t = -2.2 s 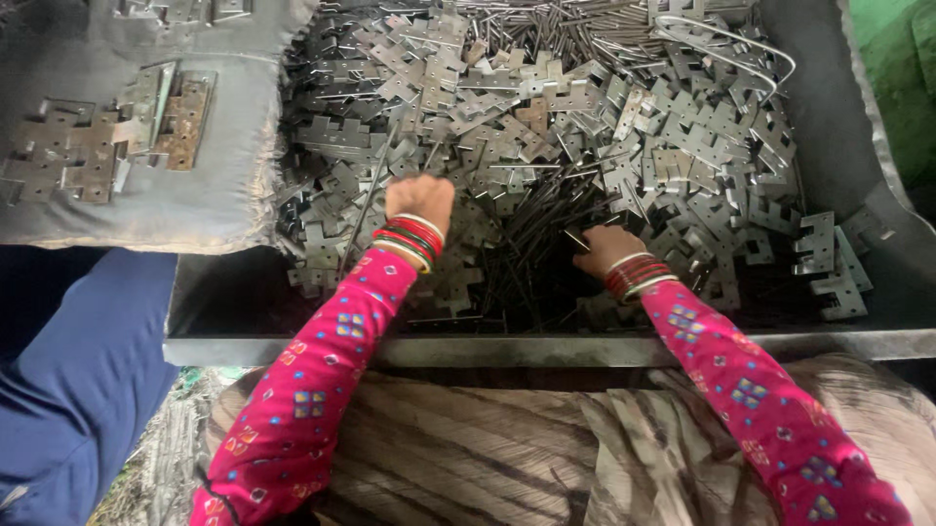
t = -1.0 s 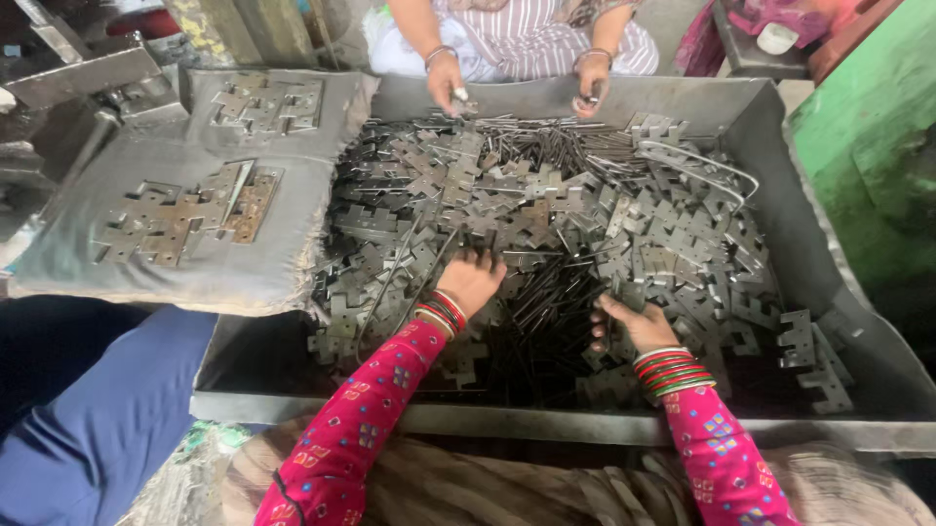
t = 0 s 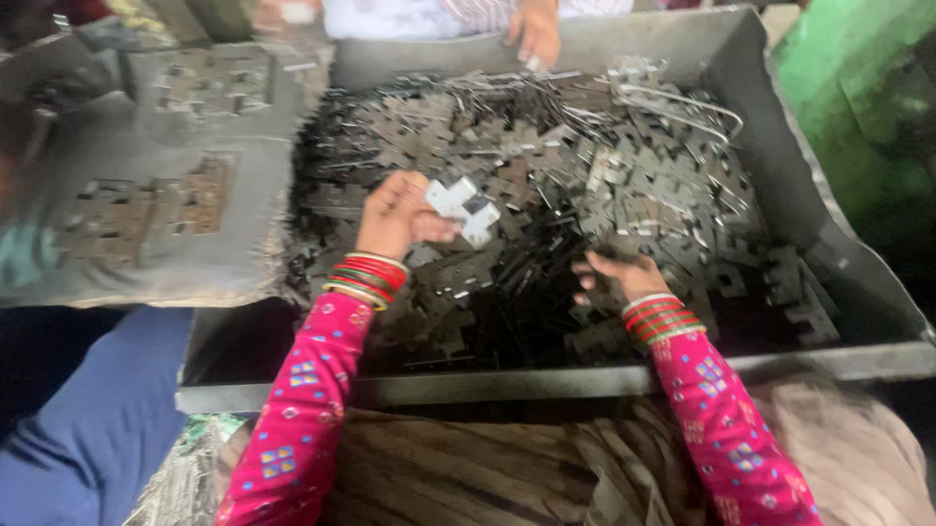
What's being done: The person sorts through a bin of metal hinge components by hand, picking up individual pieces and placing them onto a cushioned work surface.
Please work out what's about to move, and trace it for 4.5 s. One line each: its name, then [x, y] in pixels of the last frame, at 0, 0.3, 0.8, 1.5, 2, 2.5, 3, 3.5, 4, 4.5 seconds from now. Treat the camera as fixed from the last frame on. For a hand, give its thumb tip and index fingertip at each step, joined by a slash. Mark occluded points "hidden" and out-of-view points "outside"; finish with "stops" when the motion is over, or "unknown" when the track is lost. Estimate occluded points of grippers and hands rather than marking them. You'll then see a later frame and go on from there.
notched steel hinge leaf: [461, 209] [437, 173] [515, 261] [198, 167] [206, 192] [206, 192] [206, 192] [206, 192] hidden hidden
notched steel hinge leaf: hidden hidden hidden hidden hidden hidden [514, 254] [530, 275] [517, 256] [421, 207]
notched steel hinge leaf: hidden hidden hidden hidden hidden hidden hidden [692, 186] [549, 309] [580, 281]
left hand: [423, 188]/[430, 196] [434, 196]/[409, 164] [504, 274]/[508, 261] [204, 188]/[191, 174] [476, 284]/[470, 280] [479, 281]/[470, 257] [492, 252]/[496, 244] [511, 283]/[515, 275] [521, 253]/[517, 229] [400, 180]/[413, 177]
right hand: [595, 254]/[589, 254] [605, 253]/[587, 246] [557, 282]/[554, 263] [584, 303]/[592, 289] [565, 314]/[582, 286] [563, 311]/[595, 288] [567, 298]/[585, 289] [704, 221]/[732, 200] [551, 270]/[525, 291] [572, 250]/[559, 258]

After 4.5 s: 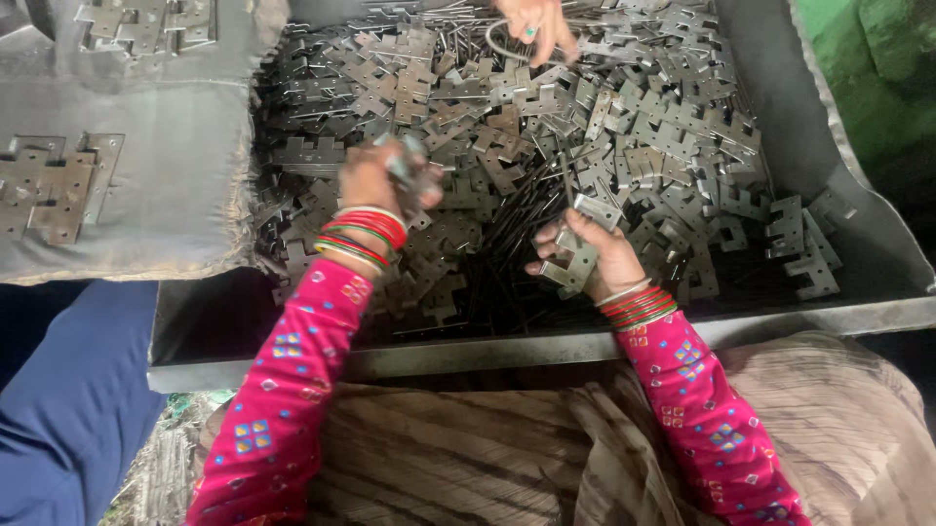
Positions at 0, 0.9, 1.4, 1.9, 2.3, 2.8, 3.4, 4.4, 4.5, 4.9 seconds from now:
notched steel hinge leaf: [407, 168] [525, 243] [244, 92] [411, 125] [142, 129] [134, 169] hidden hidden hidden hidden
notched steel hinge leaf: [579, 243] [539, 250] [255, 116] [416, 131] [141, 139] [106, 176] hidden hidden hidden hidden
notched steel hinge leaf: hidden hidden hidden hidden hidden hidden [453, 145] [527, 220] [511, 199] [302, 114]
notched steel hinge leaf: hidden hidden hidden hidden hidden [676, 205] [520, 263] [540, 228] hidden hidden
left hand: [381, 139]/[395, 134] [528, 273]/[523, 241] [205, 63]/[239, 67] [391, 161]/[395, 111] [129, 146]/[111, 110] [463, 208]/[468, 185] [437, 154]/[442, 141] [519, 248]/[513, 230] [497, 226]/[493, 209] [316, 152]/[309, 146]
right hand: [571, 210]/[556, 219] [566, 204]/[509, 229] [562, 261]/[587, 232] [574, 255]/[578, 241] [584, 256]/[584, 243] [724, 171]/[668, 191] [530, 284]/[532, 259] [564, 225]/[547, 228] [561, 253]/[566, 233] [582, 304]/[579, 256]

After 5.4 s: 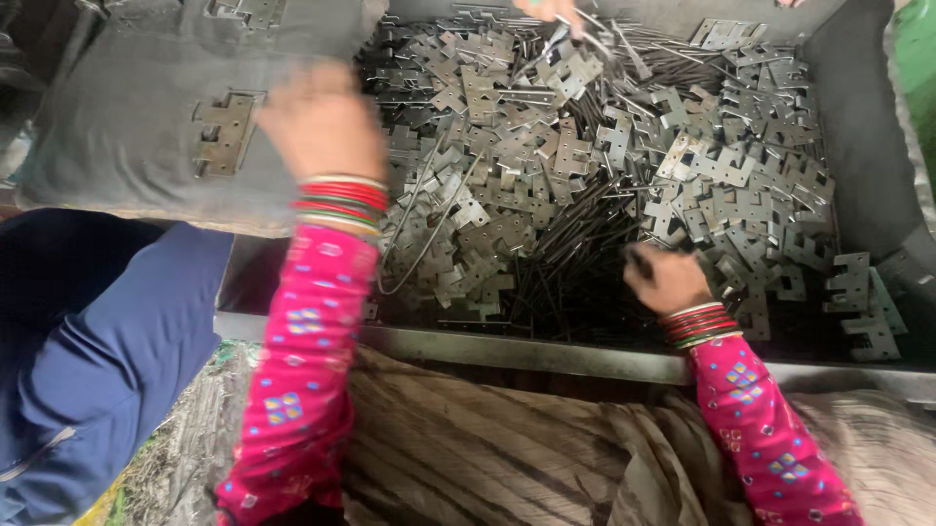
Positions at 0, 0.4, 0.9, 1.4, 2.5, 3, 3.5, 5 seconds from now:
notched steel hinge leaf: hidden hidden hidden [543, 199] [567, 209] [569, 178] [254, 41] [163, 130]
notched steel hinge leaf: hidden [750, 190] [593, 266] [554, 282] hidden hidden hidden hidden
left hand: [351, 103]/[331, 84] [512, 241]/[513, 239] [502, 234]/[504, 215] [534, 215]/[524, 200] [553, 223]/[555, 199] [547, 209]/[555, 178] [243, 86]/[235, 69] [495, 193]/[498, 182]
right hand: [623, 278]/[626, 254] [761, 231]/[765, 201] [591, 276]/[586, 257] [573, 294]/[567, 273] [652, 242]/[667, 230] [677, 276]/[660, 256] [668, 257]/[674, 241] [555, 255]/[544, 239]

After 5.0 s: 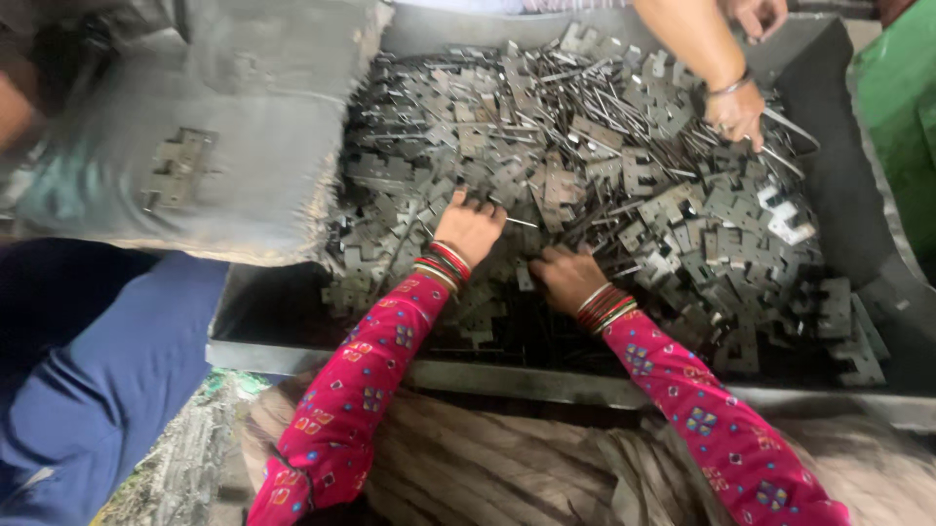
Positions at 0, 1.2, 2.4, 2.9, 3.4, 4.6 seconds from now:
steel hinge: hidden [572, 231] [260, 131] hidden hidden hidden
notched steel hinge leaf: hidden hidden [709, 208] [688, 248] [517, 292] hidden
notched steel hinge leaf: hidden hidden hidden hidden [497, 261] [294, 93]
left hand: [490, 224]/[492, 215] [573, 262]/[571, 241] [478, 206]/[481, 197] [480, 241]/[476, 236] [479, 253]/[478, 240] [283, 125]/[276, 116]
right hand: [549, 283]/[538, 269] [601, 234]/[575, 239] [706, 213]/[696, 222] [682, 231]/[681, 207] [525, 310]/[534, 298] [623, 244]/[647, 235]

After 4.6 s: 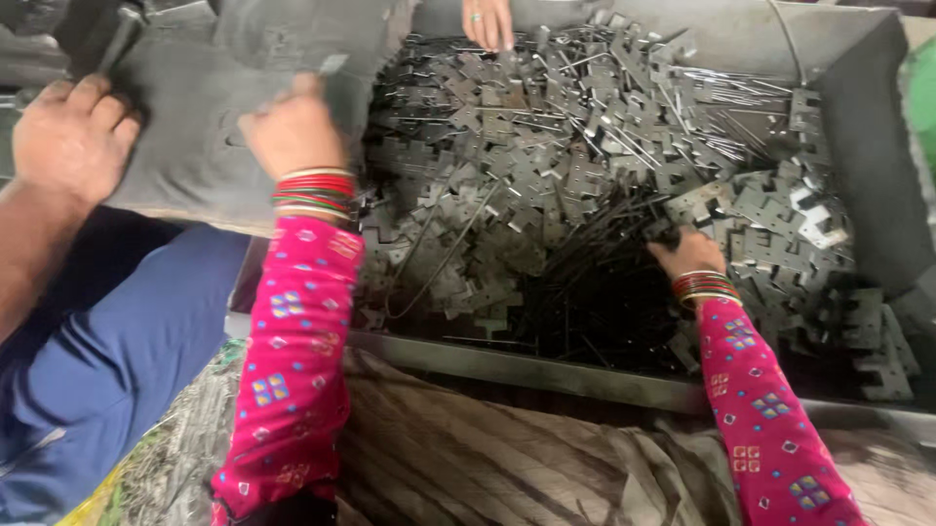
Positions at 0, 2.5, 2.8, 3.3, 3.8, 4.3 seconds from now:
notched steel hinge leaf: [325, 73] [273, 124] stops
steel hinge: hidden hidden [504, 126] [231, 83] [234, 121] [234, 121]
left hand: [313, 105]/[307, 96] [326, 160]/[319, 155] [493, 166]/[492, 132] [221, 94]/[204, 62] [518, 194]/[519, 194] [539, 247]/[537, 244]

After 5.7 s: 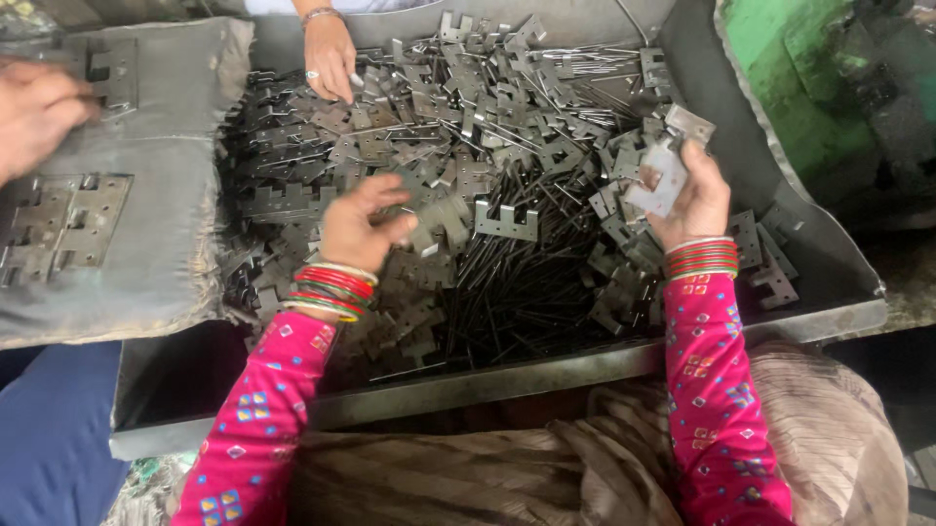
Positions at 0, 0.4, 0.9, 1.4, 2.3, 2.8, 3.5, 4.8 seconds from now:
notched steel hinge leaf: [424, 212] [408, 206] [399, 218] [479, 241] outside outside stops
notched steel hinge leaf: [665, 168] [566, 188] [584, 207] [508, 252] hidden hidden hidden hidden
notched steel hinge leaf: [506, 221] [506, 221] [506, 221] [507, 221] [508, 221] [601, 221] [503, 206] [444, 238]
left hand: [416, 222]/[407, 191] [388, 209]/[385, 187] [386, 202]/[394, 193] [481, 256]/[469, 236] outside [415, 245]/[412, 247] [401, 258]/[396, 258] [435, 240]/[435, 211]
right hand: [677, 156]/[667, 148] [558, 198]/[556, 186] [563, 226]/[565, 220] [515, 223]/[497, 231] [522, 247]/[540, 218] [617, 178]/[603, 184] [507, 221]/[510, 214] [608, 236]/[613, 224]

